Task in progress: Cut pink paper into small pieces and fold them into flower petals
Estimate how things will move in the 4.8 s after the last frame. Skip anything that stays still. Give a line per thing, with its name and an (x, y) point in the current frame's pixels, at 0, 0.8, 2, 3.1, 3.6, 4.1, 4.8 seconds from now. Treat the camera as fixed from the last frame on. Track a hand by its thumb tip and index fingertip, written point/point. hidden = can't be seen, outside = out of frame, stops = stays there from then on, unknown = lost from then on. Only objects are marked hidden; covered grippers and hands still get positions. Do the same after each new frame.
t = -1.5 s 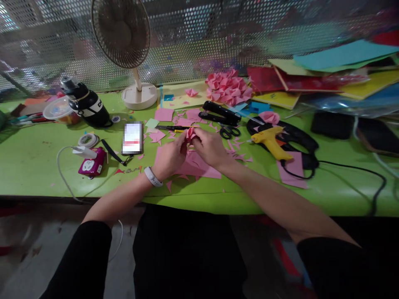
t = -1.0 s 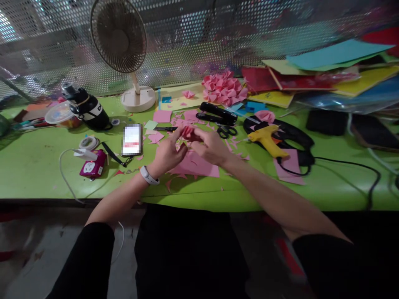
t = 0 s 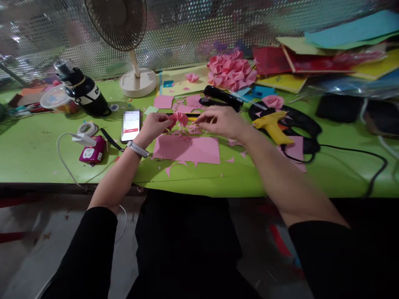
folded pink paper flower: (180, 120) (177, 129) (177, 129) (177, 129) (177, 129) hidden hidden
thin pink paper strip: hidden (193, 129) (192, 121) (171, 95) (180, 108) (185, 116) (190, 116)
small pink paper sliver: hidden hidden hidden hidden (209, 123) (194, 117) (194, 118)
left hand: (176, 122)/(173, 127) (179, 114)/(174, 124) (194, 128)/(189, 131) (172, 103)/(173, 101) (179, 115)/(181, 113) (182, 120)/(185, 118) (188, 125)/(189, 121)
right hand: (196, 127)/(194, 127) (194, 129)/(194, 129) (193, 117)/(194, 126) (207, 126)/(210, 124) (209, 125)/(208, 127) (193, 122)/(192, 120) (189, 125)/(196, 120)

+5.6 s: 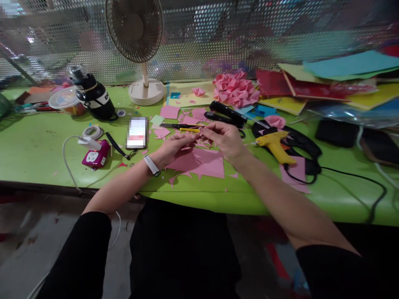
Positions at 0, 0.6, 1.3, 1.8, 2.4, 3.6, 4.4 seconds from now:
right hand: (198, 129)/(202, 133) (199, 128)/(202, 132) (191, 139)/(196, 142) (194, 136)/(198, 142) (194, 140)/(195, 144) stops

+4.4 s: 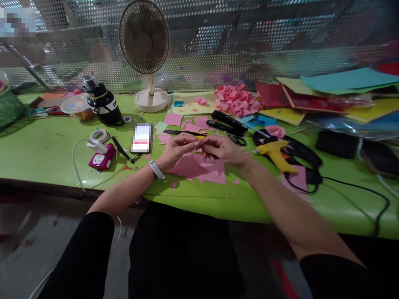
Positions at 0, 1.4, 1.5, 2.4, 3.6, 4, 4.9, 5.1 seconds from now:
thin pink paper strip: (203, 141) (202, 141) (199, 141) (198, 136) (191, 135) (197, 138) (200, 138) (201, 139)
small pink paper sliver: hidden hidden hidden (195, 153) (205, 137) hidden hidden hidden
left hand: (201, 144)/(197, 144) (201, 144)/(196, 144) (199, 140)/(194, 141) (198, 139)/(196, 141) (193, 134)/(194, 136) (197, 138)/(198, 138) (200, 141)/(201, 138) (200, 142)/(201, 140)
right hand: (197, 148)/(197, 149) (196, 147)/(195, 147) (196, 147)/(196, 147) (196, 149)/(197, 151) (203, 139)/(206, 136) (203, 138)/(203, 140) (200, 141)/(201, 146) (199, 142)/(201, 147)

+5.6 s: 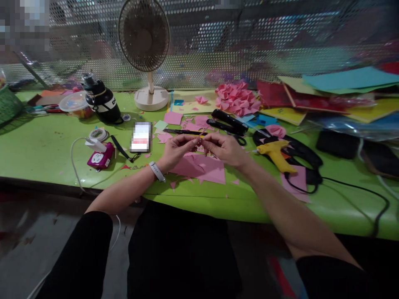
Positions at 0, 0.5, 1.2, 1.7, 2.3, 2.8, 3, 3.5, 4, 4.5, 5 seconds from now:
thin pink paper strip: (201, 140) (201, 139) (202, 138) (200, 139) (201, 140) (202, 140) (200, 140) (204, 140) (202, 140) (190, 124) (198, 134)
left hand: (200, 141)/(199, 141) (199, 142)/(200, 140) (199, 142)/(198, 140) (199, 141)/(194, 144) (199, 142)/(196, 143) (199, 143)/(199, 141) (198, 142)/(196, 142) (200, 143)/(199, 141) (200, 144)/(197, 142) (188, 127)/(188, 128) (197, 136)/(197, 139)
right hand: (199, 143)/(199, 147) (198, 144)/(199, 148) (198, 144)/(198, 147) (197, 145)/(197, 145) (197, 147)/(196, 147) (198, 146)/(198, 148) (197, 147)/(196, 146) (198, 146)/(200, 148) (199, 144)/(198, 147) (208, 131)/(207, 128) (201, 143)/(199, 143)

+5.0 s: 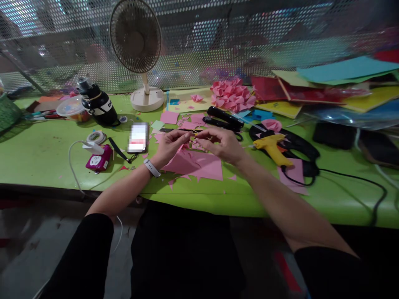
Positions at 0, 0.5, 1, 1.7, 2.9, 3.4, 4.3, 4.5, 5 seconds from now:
folded pink paper flower: (182, 144) (182, 144) (182, 144) (182, 144) (197, 139) (197, 140) (199, 144) (200, 142) (199, 139)
left hand: (191, 135)/(192, 137) (193, 137)/(192, 138) (194, 138)/(195, 138) (183, 135)/(180, 139) (189, 144)/(189, 143) (191, 140)/(189, 140) (195, 142)/(190, 142) (196, 142)/(192, 143) (191, 145)/(190, 139)
right hand: (196, 142)/(195, 142) (196, 143)/(195, 144) (199, 142)/(196, 144) (212, 158)/(218, 158) (205, 141)/(199, 136) (200, 142)/(197, 137) (198, 145)/(199, 140) (198, 141)/(200, 138) (200, 135)/(203, 133)

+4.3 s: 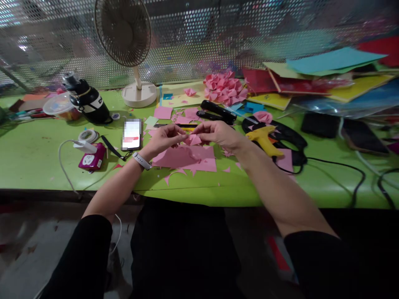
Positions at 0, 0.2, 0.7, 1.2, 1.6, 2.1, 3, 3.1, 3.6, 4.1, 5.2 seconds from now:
folded pink paper flower: (193, 139) (193, 137) (193, 134) (187, 130) (187, 130) (188, 130) (180, 126) stops
yellow hot glue gun: (262, 137) (262, 137) (262, 137) (262, 137) (263, 134) (280, 125) (201, 137) stops
left hand: (189, 136)/(184, 137) (189, 137)/(186, 138) (185, 140)/(184, 134) (186, 134)/(183, 135) (186, 134)/(183, 134) (188, 135)/(183, 136) (184, 129)/(178, 133) stops
right hand: (191, 139)/(193, 135) (192, 136)/(194, 133) (193, 130)/(196, 127) (203, 120)/(203, 118) (261, 144)/(274, 143) (271, 133)/(282, 131) (198, 148)/(204, 146) (197, 150)/(205, 147) unknown

